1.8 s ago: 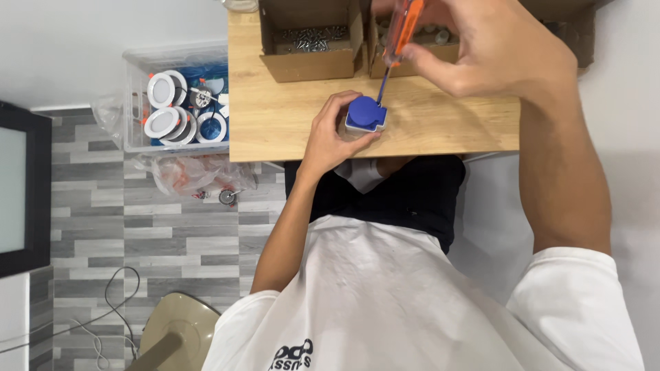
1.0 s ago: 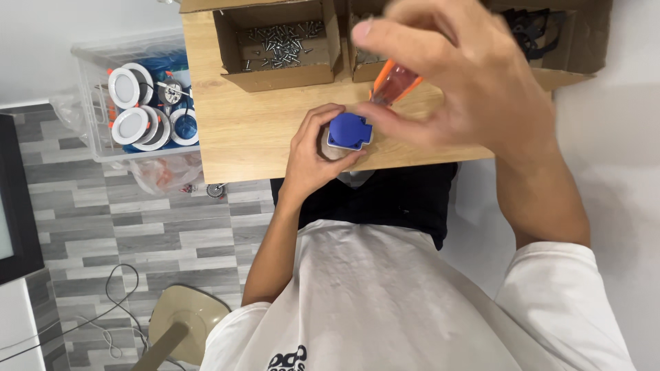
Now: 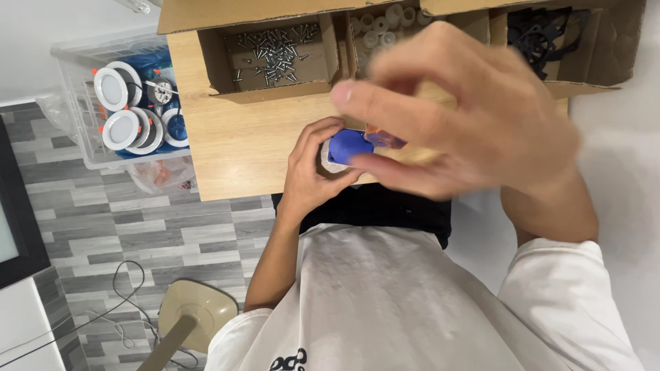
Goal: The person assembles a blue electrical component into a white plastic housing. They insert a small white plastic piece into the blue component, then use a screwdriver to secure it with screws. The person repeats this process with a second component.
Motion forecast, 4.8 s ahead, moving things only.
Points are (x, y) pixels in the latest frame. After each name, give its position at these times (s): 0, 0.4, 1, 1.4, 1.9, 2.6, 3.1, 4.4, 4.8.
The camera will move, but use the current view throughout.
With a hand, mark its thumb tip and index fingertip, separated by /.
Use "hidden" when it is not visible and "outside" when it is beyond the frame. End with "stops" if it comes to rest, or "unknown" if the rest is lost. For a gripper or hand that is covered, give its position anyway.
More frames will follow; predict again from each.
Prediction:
orange-handled screwdriver: (384, 137) (396, 161) (408, 159) (400, 159) (395, 156) (386, 125) (457, 121) (423, 114) (441, 141)
small metal screw: hidden hidden hidden hidden hidden hidden hidden (273, 115) (294, 156)
left hand: (367, 166)/(342, 128) (369, 168)/(343, 129) (370, 167)/(344, 127) (369, 167)/(345, 125) (369, 166)/(342, 128) (374, 157)/(340, 132) (372, 160)/(337, 132) (301, 165)/(268, 137) (302, 158)/(296, 147)
right hand: (352, 152)/(348, 94) (385, 148)/(360, 140) (390, 140)/(355, 134) (391, 151)/(363, 135) (399, 151)/(348, 134) (344, 135)/(385, 88) (468, 138)/(472, 114) (457, 122)/(499, 102) (478, 147)/(514, 123)

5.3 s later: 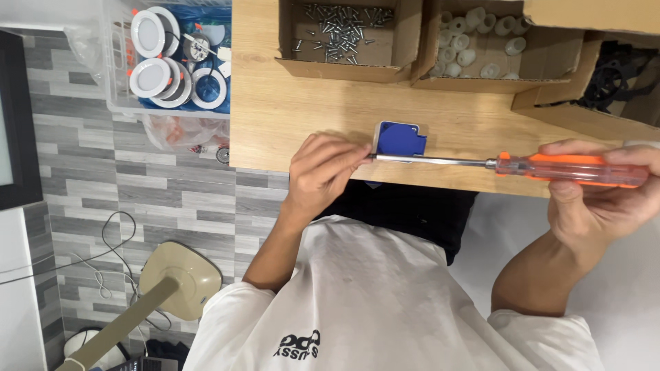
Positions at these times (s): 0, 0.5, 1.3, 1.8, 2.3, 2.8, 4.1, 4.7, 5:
orange-handled screwdriver: (521, 166) (549, 215) (550, 170) (522, 161) (524, 167) (515, 170) (498, 180) (499, 166) (497, 169)
small metal screw: (369, 157) (385, 158) (417, 161) (421, 159) stops
left hand: (366, 156)/(368, 152) (401, 198)/(403, 199) (382, 162)/(410, 135) (386, 174)/(411, 134) (393, 173)/(412, 130) stops
right hand: (561, 179)/(612, 158) (600, 236)/(588, 193) (573, 186)/(568, 138) (505, 182)/(627, 121) (543, 182)/(536, 116) (469, 176)/(549, 147) (420, 203)/(543, 171) (455, 179)/(535, 128) (420, 162)/(545, 178)

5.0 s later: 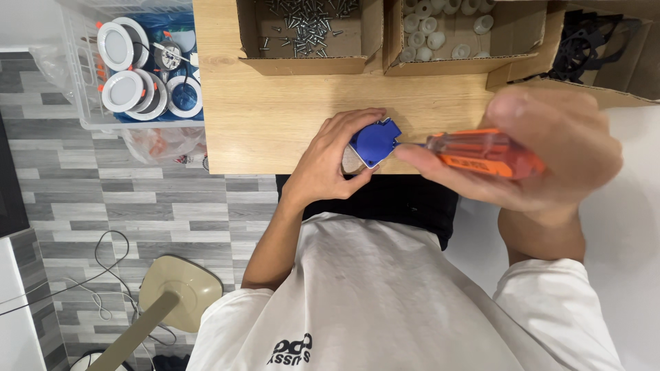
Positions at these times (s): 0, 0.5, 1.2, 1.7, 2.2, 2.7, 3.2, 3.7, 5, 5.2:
orange-handled screwdriver: (466, 150) (457, 166) (451, 163) (457, 154) (449, 165) (447, 157) (454, 169) (438, 163) (463, 102) (459, 102)
small metal screw: (393, 143) (393, 143) (395, 144) (395, 145) (396, 143) (395, 143) (395, 143) (396, 143) (397, 127) (396, 128)
left hand: (373, 166)/(380, 118) (377, 165)/(382, 120) (377, 165)/(383, 120) (378, 165)/(384, 120) (378, 164)/(384, 119) (380, 164)/(384, 121) (381, 165)/(383, 121) (382, 165)/(384, 121) (405, 159)/(367, 124) (405, 162)/(368, 125)
right hand: (391, 151)/(513, 155) (466, 175)/(483, 146) (443, 176)/(462, 151) (412, 168)/(468, 131) (454, 173)/(443, 148) (415, 170)/(443, 145) (480, 174)/(465, 149) (424, 172)/(438, 154) (422, 110)/(507, 57) (433, 104)/(504, 49)

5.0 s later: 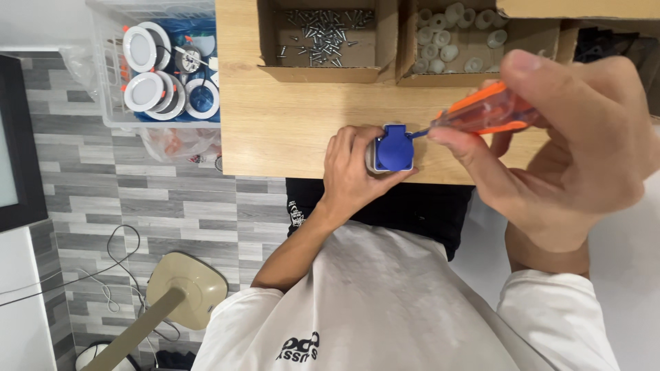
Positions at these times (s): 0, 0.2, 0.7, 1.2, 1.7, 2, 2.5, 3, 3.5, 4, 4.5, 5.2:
orange-handled screwdriver: (474, 114) (471, 114) (514, 82) (423, 22) (489, 75) (494, 131) (489, 147) (489, 152) (492, 152) (492, 151) (492, 154) (563, 182)
small metal screw: hidden hidden hidden hidden hidden (333, 109) (341, 133) (349, 139) (353, 141) (355, 145) (354, 152) (388, 176)
left hand: (416, 167)/(380, 131) (415, 170)/(380, 133) (414, 170)/(380, 132) (416, 169)/(381, 129) (416, 182)/(383, 126) (341, 144)/(330, 119) (340, 143)/(336, 132) (344, 146)/(343, 140) (349, 147)/(349, 140) (348, 151)/(349, 145) (350, 158)/(345, 155) (382, 180)/(374, 146)
right hand: (434, 120)/(519, 73) (445, 115)/(517, 66) (549, 82)/(557, 71) (420, 37)/(462, 12) (512, 84)/(586, 87) (538, 148)/(598, 136) (534, 157)/(585, 145) (532, 160)/(585, 153) (536, 162)/(586, 151) (536, 159)/(583, 149) (536, 159)/(581, 147) outside/(600, 175)

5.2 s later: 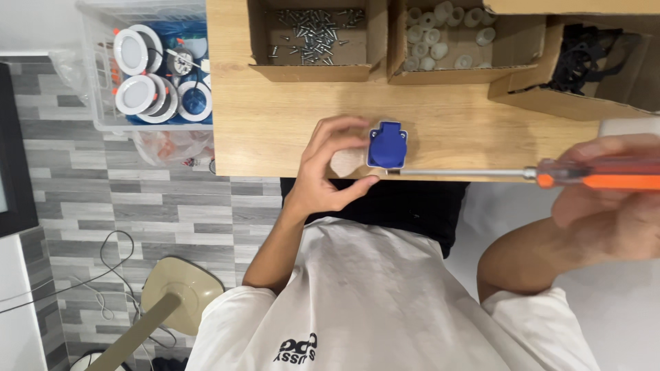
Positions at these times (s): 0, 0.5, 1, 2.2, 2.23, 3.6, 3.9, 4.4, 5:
orange-handled screwdriver: (557, 174) (539, 175) (517, 169) (499, 194) (499, 194) (484, 196) (477, 192) (477, 183) (479, 187)
small metal screw: (384, 172) (410, 166) (405, 161) stops
left hand: (377, 176)/(368, 142) (383, 169)/(389, 116) (387, 170)/(389, 119) stops
right hand: (658, 199)/(592, 166) (598, 196)/(594, 148) (552, 183)/(546, 141) (486, 224)/(549, 181) (505, 215)/(527, 182) (436, 181)/(541, 211) (492, 200)/(518, 230) (432, 173)/(504, 163) (499, 200)/(515, 183)

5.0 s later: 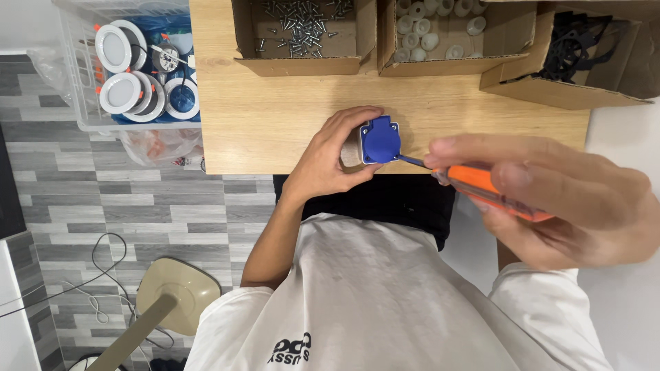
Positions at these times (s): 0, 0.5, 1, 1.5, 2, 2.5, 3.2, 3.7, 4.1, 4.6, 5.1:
orange-handled screwdriver: (469, 180) (468, 175) (464, 178) (460, 180) (456, 191) (451, 189) (448, 182) (448, 181) (452, 186) (444, 192) (458, 151)
small metal screw: (396, 156) (398, 157) (397, 157) (398, 158) (399, 157) (401, 157) (400, 158) (400, 158) (401, 157) (400, 157) (399, 141)
left hand: (383, 164)/(381, 115) (384, 165)/(381, 115) (383, 165)/(381, 115) (383, 165)/(381, 115) (383, 164)/(381, 114) (382, 165)/(380, 115) (383, 164)/(381, 114) (383, 164)/(380, 114) (381, 163)/(380, 114) (385, 162)/(378, 115) (392, 151)/(358, 119)
right hand: (489, 193)/(504, 176) (420, 162)/(486, 148) (470, 201)/(479, 163) (418, 176)/(475, 169) (478, 198)/(453, 179) (411, 180)/(447, 174) (493, 178)/(464, 192) (407, 163)/(457, 170) (487, 195)/(464, 202) (418, 192)/(456, 174) (429, 150)/(508, 110)

